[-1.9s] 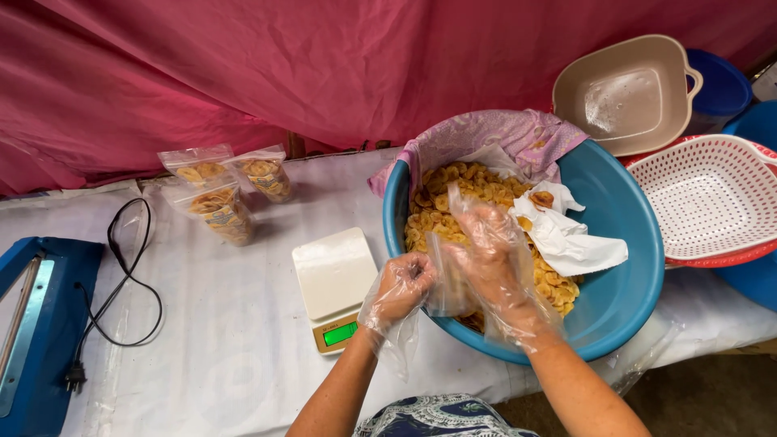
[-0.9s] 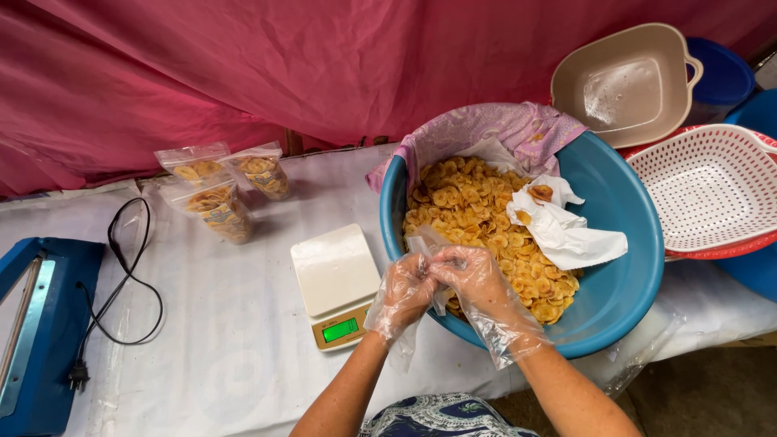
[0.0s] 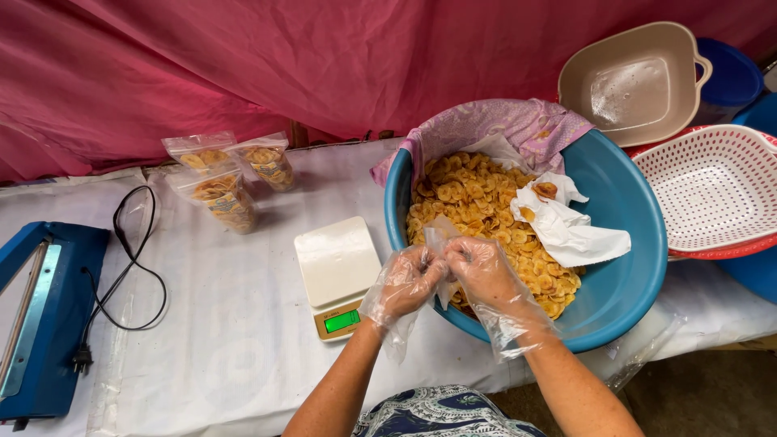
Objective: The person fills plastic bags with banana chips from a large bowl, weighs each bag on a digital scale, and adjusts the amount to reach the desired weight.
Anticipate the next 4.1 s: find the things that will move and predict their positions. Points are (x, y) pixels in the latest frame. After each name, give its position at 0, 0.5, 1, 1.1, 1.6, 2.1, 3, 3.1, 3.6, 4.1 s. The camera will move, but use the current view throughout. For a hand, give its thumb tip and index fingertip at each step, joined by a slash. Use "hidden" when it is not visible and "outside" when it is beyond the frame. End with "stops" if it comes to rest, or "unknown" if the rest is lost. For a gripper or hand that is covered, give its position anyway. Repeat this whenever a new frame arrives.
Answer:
clear plastic zip bag: (442, 249) (453, 239) (457, 222) (458, 223) (461, 220) (479, 216) (459, 240) (453, 240) (436, 206) (433, 198)
left hand: (439, 264)/(431, 275) (454, 268)/(447, 264) (454, 252)/(454, 245) (455, 254)/(457, 241) (450, 227)/(442, 231) (477, 210)/(458, 209) (493, 247)/(516, 186) (499, 236)/(501, 177) (461, 211)/(429, 165) (456, 207)/(425, 162)
right hand: (450, 256)/(447, 261) (461, 262)/(448, 261) (464, 244)/(471, 249) (461, 242)/(468, 245) (479, 233)/(478, 221) (487, 241)/(488, 242) (500, 227)/(497, 222) (487, 217)/(484, 210) (475, 218)/(487, 195) (453, 242)/(452, 222)

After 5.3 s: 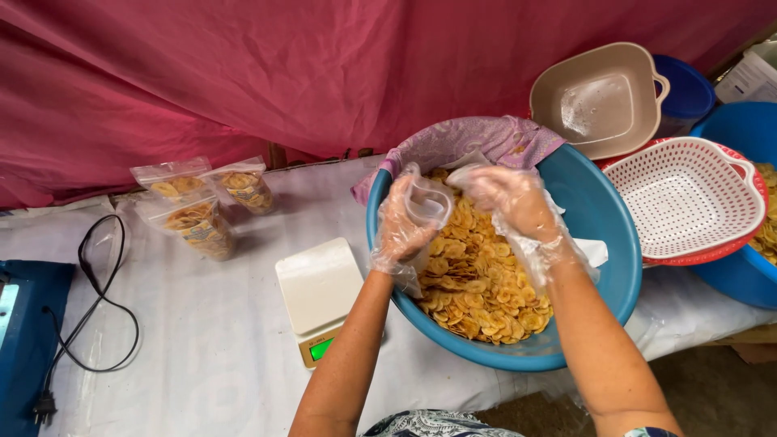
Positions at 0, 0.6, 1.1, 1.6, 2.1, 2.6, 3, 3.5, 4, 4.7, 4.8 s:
clear plastic zip bag: (425, 214) (408, 210) (453, 222) (465, 227) (457, 223) (417, 211) (409, 210) (408, 208) (399, 208) (410, 211) (416, 212)
small bunch of banana chips: hidden hidden (505, 199) (494, 224) hidden hidden hidden hidden hidden hidden hidden
left hand: (444, 221)/(417, 173) (428, 216)/(402, 174) (455, 240)/(447, 190) (470, 251)/(460, 195) (464, 246)/(450, 190) (433, 225)/(406, 174) (427, 226)/(403, 176) (428, 220)/(403, 174) (422, 221)/(395, 176) (433, 227)/(404, 176) (432, 228)/(410, 181)
right hand: (469, 195)/(459, 197) (454, 277)/(438, 258) (505, 222)/(495, 211) (495, 237)/(488, 216) (466, 209)/(467, 185) (441, 219)/(438, 209) (491, 200)/(495, 202) (483, 303)/(447, 263) (434, 237)/(431, 217) (458, 288)/(436, 255) (460, 279)/(440, 248)

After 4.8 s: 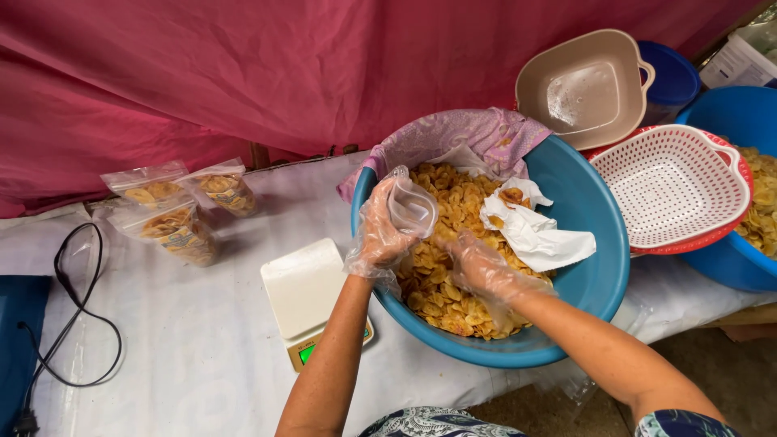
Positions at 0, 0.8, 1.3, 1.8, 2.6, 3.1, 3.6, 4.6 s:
clear plastic zip bag: (410, 214) (438, 217) (433, 210) (442, 215) (421, 211) (424, 212) (433, 217) (412, 208)
handful of banana chips: hidden (498, 208) (487, 217) (461, 199) (411, 214) (411, 221) hidden hidden
small bunch of banana chips: hidden hidden hidden hidden hidden (458, 244) (479, 211) hidden
left hand: (428, 230)/(403, 182) (449, 230)/(424, 183) (450, 230)/(414, 177) (460, 232)/(428, 183) (433, 229)/(402, 164) (444, 237)/(405, 168) (449, 242)/(415, 174) (430, 226)/(391, 165)
right hand: (457, 279)/(436, 249) (501, 208)/(487, 200) (478, 224)/(474, 215) (460, 203)/(456, 187) (446, 272)/(432, 249) (467, 239)/(458, 231) (485, 203)/(482, 209) (441, 224)/(438, 220)

